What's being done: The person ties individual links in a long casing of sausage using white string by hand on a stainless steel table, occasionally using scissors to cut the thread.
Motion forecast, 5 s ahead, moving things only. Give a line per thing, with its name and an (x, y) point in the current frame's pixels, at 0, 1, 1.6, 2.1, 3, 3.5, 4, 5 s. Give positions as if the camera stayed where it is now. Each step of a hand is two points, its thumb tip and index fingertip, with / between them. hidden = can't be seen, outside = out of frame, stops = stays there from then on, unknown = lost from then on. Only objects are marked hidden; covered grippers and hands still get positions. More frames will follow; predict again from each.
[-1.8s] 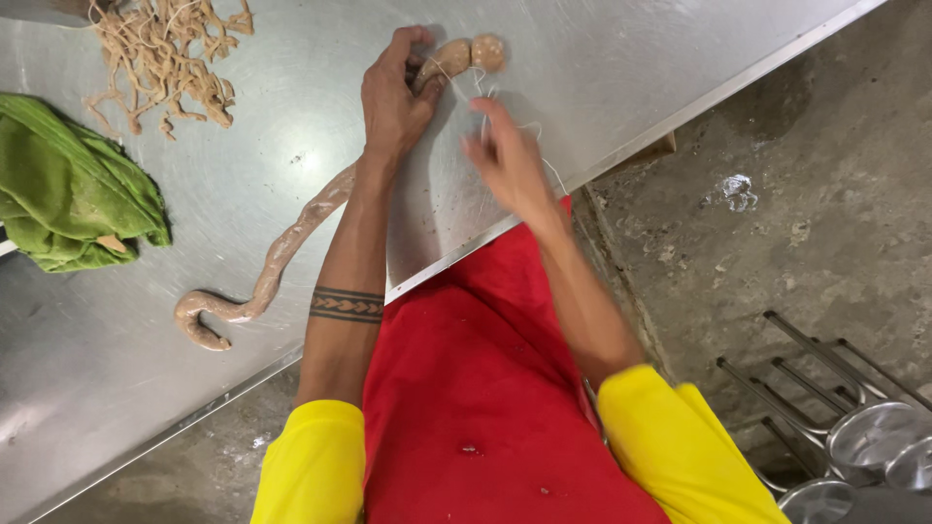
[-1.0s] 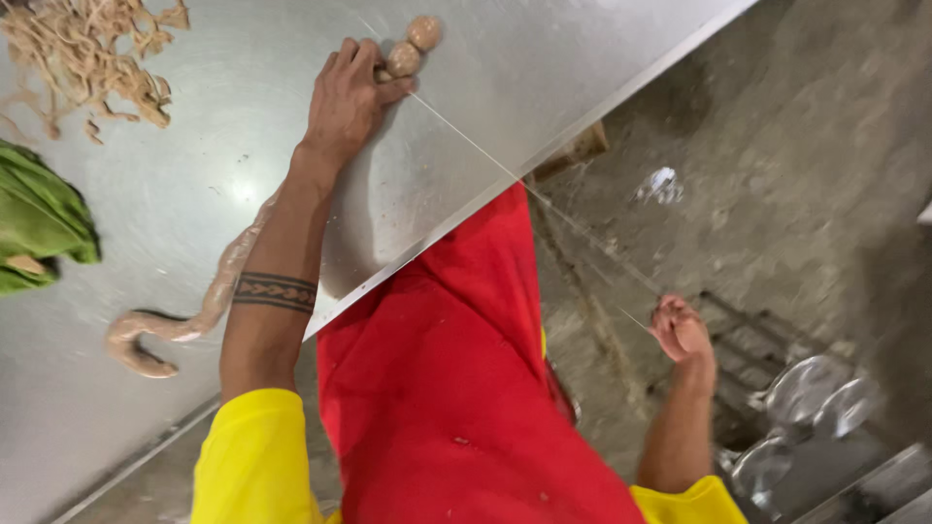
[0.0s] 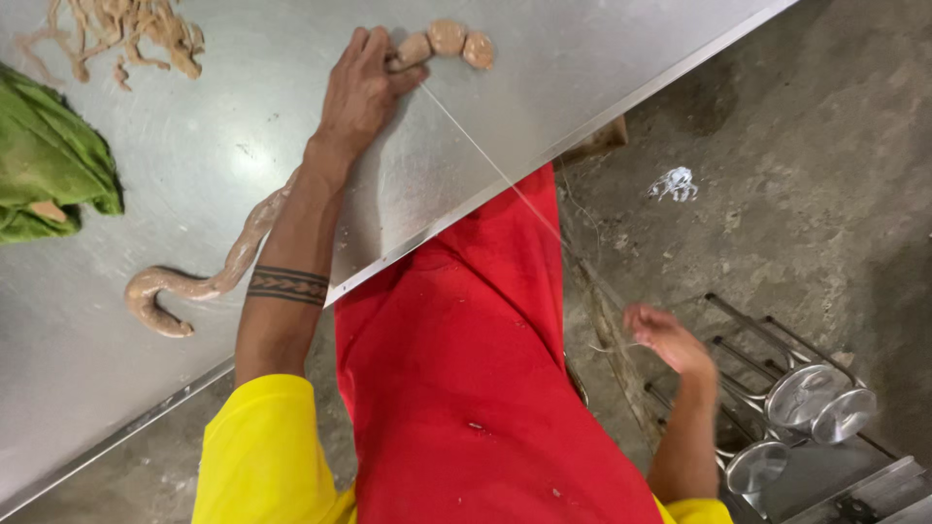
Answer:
long sausage in casing: (274, 207) (305, 198) (315, 213) (349, 144) (317, 190) (325, 191) (329, 180) (322, 188)
white string: (527, 201) (513, 204) (529, 237) (492, 164) (527, 163) (555, 77) (527, 176) (498, 199)
left hand: (411, 81)/(425, 67) (403, 79)/(394, 64) (445, 133)/(452, 124) (338, 165)/(321, 156) (414, 83)/(441, 55) (411, 92)/(360, 16) (398, 62)/(385, 48) (381, 101)/(368, 84)
right hand: (639, 333)/(626, 323) (627, 320)/(613, 293) (641, 353)/(629, 361) (487, 65)/(486, 26) (629, 249)/(611, 240) (641, 33)/outside (668, 291)/(644, 279) (592, 281)/(584, 266)

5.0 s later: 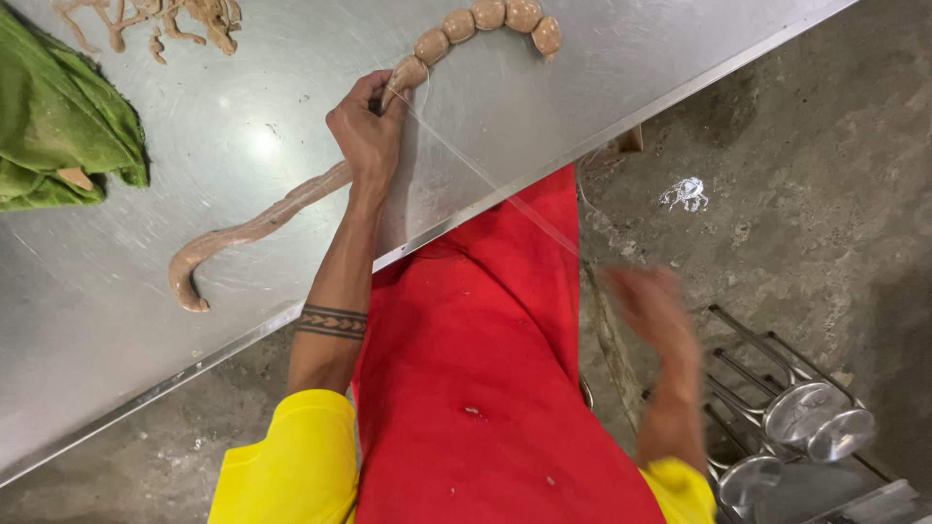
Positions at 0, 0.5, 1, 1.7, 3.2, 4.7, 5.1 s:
long sausage in casing: (338, 176) (350, 166) (356, 173) (362, 144) (347, 147) (350, 146) (345, 152)
white string: (513, 199) (532, 132) (508, 157) (544, 133) (551, 75) (539, 120) (484, 220)
left hand: (403, 93)/(391, 75) (445, 137)/(440, 101) (422, 121)/(423, 118) (457, 164)/(435, 150) (411, 78)/(369, 26) (416, 93)/(402, 86) (423, 130)/(393, 85)
right hand: (602, 288)/(595, 272) (756, 211)/(786, 179) (563, 249)/(557, 196) (553, 125)/(568, 49) (629, 31)/outside (599, 84)/(625, 50) (587, 279)/(571, 252)

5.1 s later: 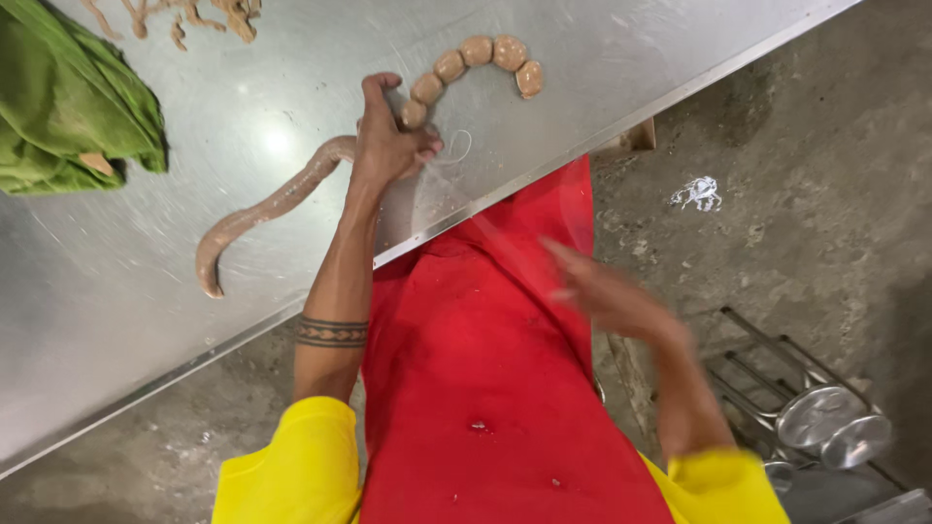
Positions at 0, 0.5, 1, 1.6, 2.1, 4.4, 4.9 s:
long sausage in casing: (345, 147) (351, 154) (371, 148) (397, 47) (397, 31) outside outside
white string: (481, 221) (563, 227) (474, 157) (474, 157) (474, 157) (553, 110) (584, 150)
left hand: (425, 128)/(396, 82) (432, 121)/(400, 68) (182, 253)/(169, 261) (300, 253)/(268, 255) (300, 246)/(292, 264) (437, 37)/(448, 26) (429, 31)/(444, 21)
right hand: (583, 286)/(569, 257) (717, 309)/(712, 299) (485, 64)/(516, 8) (452, 78)/(446, 34) (299, 108)/(275, 46) (647, 153)/(668, 142) (664, 299)/(672, 300)

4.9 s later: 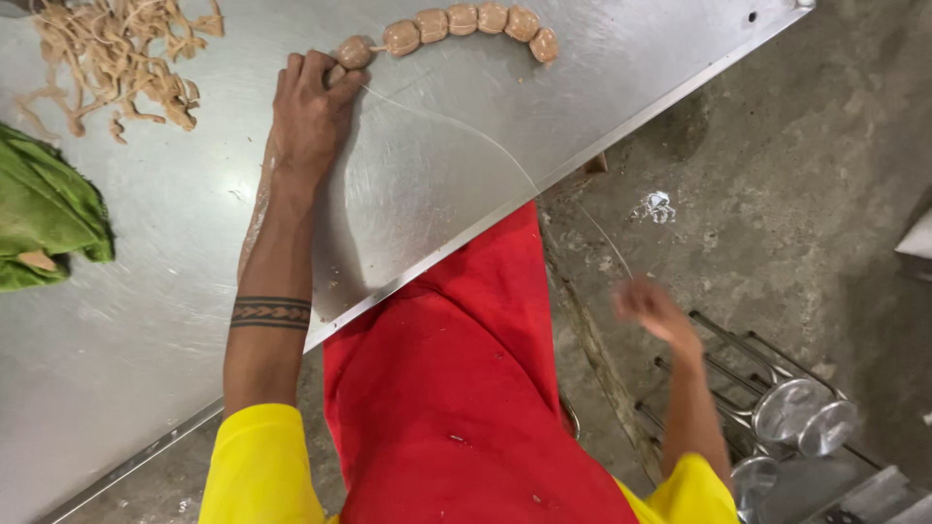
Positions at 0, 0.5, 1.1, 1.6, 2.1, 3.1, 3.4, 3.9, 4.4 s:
long sausage in casing: (354, 52) (350, 84) (338, 72) (342, 96) (326, 83) (324, 100) (323, 129) (343, 120) (329, 121)
white string: (524, 172) (499, 92) (499, 228) (478, 115) (487, 229) (482, 235) (479, 226) (470, 165) (503, 223)
left hand: (355, 90)/(368, 80) (342, 110)/(309, 42) (323, 101)/(314, 70) (321, 141)/(278, 83) (304, 126)/(293, 109) (282, 159)/(265, 146) (304, 185)/(309, 177) (287, 210)/(235, 183) (280, 193)/(275, 167)
right hand: (625, 298)/(633, 297) (583, 48)/(602, 40) (657, 360)/(643, 358) (593, 75)/(615, 47) (641, 341)/(627, 329) (664, 329)/(637, 326) (695, 282)/(688, 291) (310, 194)/(292, 172) (695, 318)/(667, 296)

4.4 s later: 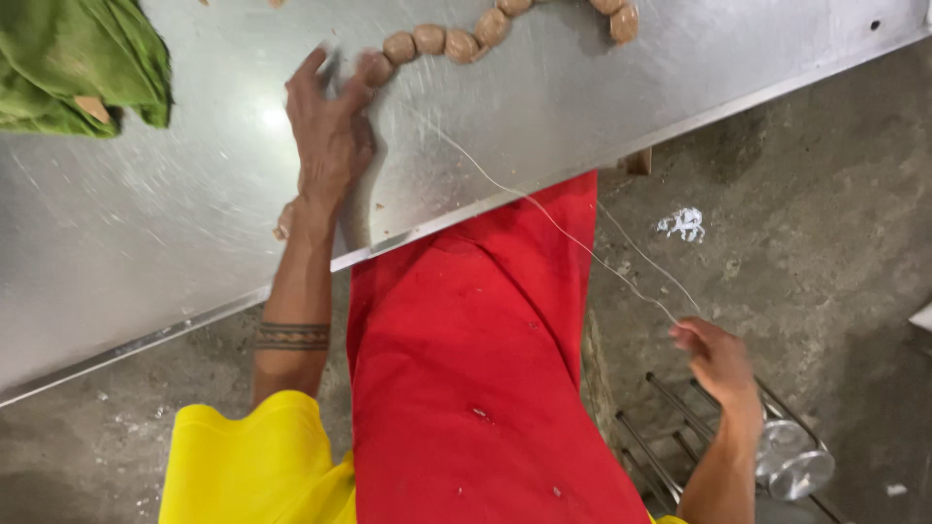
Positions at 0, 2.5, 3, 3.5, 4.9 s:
long sausage in casing: (428, 39) (421, 34) (419, 29) outside outside
white string: (542, 208) (550, 246) (556, 175) (557, 149) (557, 149)
left hand: (351, 100)/(357, 69) (363, 144)/(377, 128) (312, 196)/(286, 187) (311, 92)/(293, 80) (337, 84)/(348, 87)
right hand: (702, 352)/(681, 324) (723, 359)/(708, 356) (608, 90)/(640, 64) (680, 14)/outside (463, 179)/(454, 172)

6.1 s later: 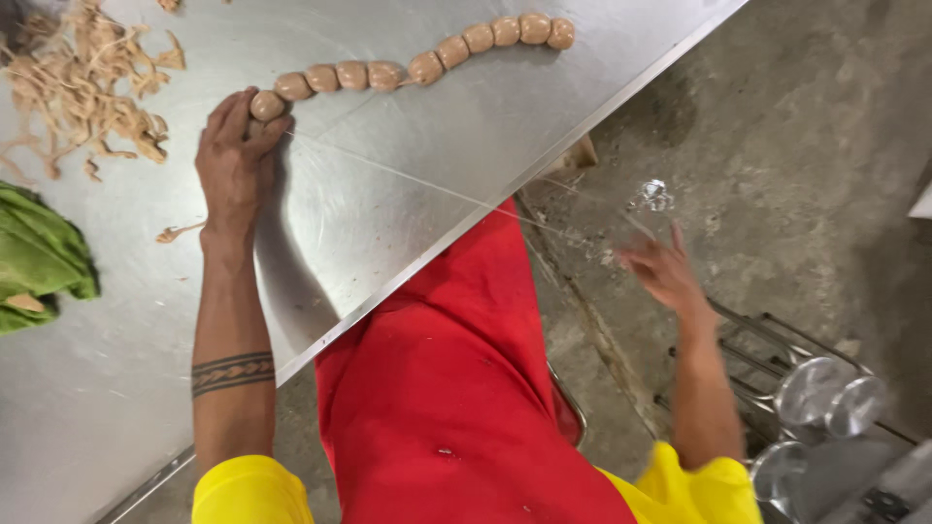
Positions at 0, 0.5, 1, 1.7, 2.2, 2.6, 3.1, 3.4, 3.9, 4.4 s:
long sausage in casing: (384, 74) (356, 64) (346, 61) (350, 37) (348, 68) (358, 89) (366, 73) (375, 78) (349, 81) (374, 79)
white string: (473, 201) (449, 110) (343, 259) (486, 159) (395, 79) (386, 267) (507, 240) (473, 137) (407, 259) (454, 184)
left hand: (272, 131)/(289, 120) (246, 171)/(206, 119) (204, 147)/(183, 138) (252, 151)/(250, 147) (237, 199)/(148, 169) (221, 198)/(205, 190) (265, 190)/(260, 185) (273, 193)/(259, 198) (244, 221)/(248, 218) (274, 216)/(275, 218)
right hand: (635, 252)/(622, 235) (613, 51)/(629, 24) (447, 282)/(419, 247) (642, 299)/(635, 294) (539, 47)/(579, 12) (371, 303)/(330, 259) (701, 287)/(693, 279) (623, 91)/(641, 64) (416, 300)/(382, 260) (627, 225)/(631, 215)

